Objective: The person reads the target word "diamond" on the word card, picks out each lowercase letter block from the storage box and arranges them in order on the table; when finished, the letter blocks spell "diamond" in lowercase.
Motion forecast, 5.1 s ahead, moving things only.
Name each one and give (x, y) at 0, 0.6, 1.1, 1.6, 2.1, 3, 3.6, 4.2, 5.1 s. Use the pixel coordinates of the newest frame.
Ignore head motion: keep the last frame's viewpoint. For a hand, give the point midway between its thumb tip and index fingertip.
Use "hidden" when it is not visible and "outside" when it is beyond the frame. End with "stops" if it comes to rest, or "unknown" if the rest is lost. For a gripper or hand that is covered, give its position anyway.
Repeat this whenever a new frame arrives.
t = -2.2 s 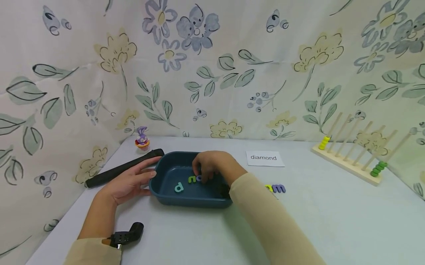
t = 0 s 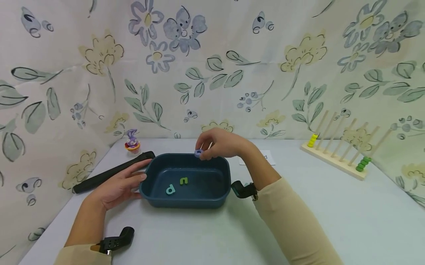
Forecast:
purple letter o block: (199, 152) (215, 150) (237, 156) (258, 165) (271, 172) (283, 183) (280, 186) stops
right hand: (198, 155) (213, 153) (237, 159) (258, 169) (271, 176) (282, 186) (280, 189) (280, 188) (272, 169)

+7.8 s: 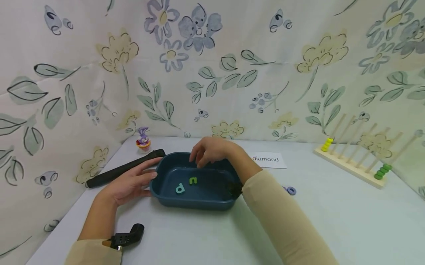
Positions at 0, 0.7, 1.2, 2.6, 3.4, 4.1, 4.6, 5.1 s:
green letter n block: (193, 180) (193, 180) (193, 181) (194, 156) (210, 148) (224, 141) (232, 140) (241, 143)
right hand: (194, 165) (192, 181) (194, 184) (193, 158) (209, 153) (221, 142) (230, 140) (238, 144)

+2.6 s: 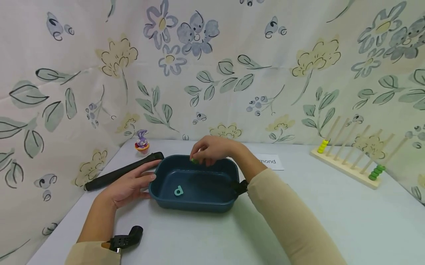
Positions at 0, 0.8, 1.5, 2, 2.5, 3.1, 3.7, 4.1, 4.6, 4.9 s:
green letter n block: (193, 158) (208, 150) (222, 143) (229, 142) (239, 145) (252, 148) (271, 154) (284, 161) (296, 170) (300, 173)
right hand: (192, 160) (207, 155) (219, 144) (227, 142) (236, 146) (249, 150) (268, 156) (283, 163) (295, 171) (298, 176)

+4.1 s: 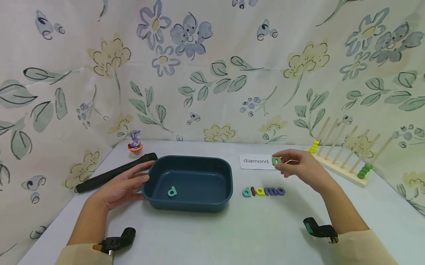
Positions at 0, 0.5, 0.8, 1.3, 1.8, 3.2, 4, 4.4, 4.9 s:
green letter n block: (276, 160) (288, 169) (292, 172) (290, 186) (289, 190) stops
right hand: (275, 163) (287, 171) (290, 175) (290, 188) (288, 193) (284, 169) (260, 152) (246, 149) (229, 150)

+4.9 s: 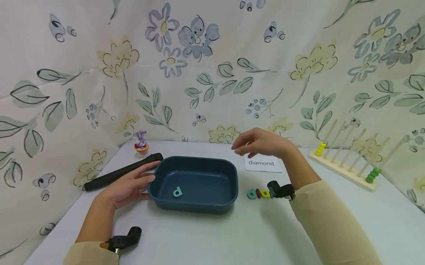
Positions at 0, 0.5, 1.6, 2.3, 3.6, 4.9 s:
teal letter d block: (177, 192) (177, 192) (177, 192) (177, 192) (180, 178) (198, 167)
right hand: (235, 151) (215, 154) (183, 176) (178, 191) (179, 180) (197, 169)

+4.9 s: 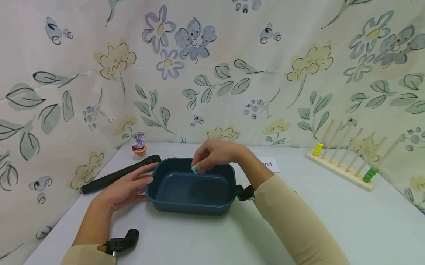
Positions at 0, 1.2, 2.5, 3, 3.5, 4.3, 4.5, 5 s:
teal letter d block: (195, 168) (219, 157) (234, 155) (239, 156) (252, 154) (267, 154) (268, 155) (278, 159)
right hand: (194, 170) (217, 156) (230, 156) (235, 158) (247, 156) (262, 156) (266, 156) (276, 158)

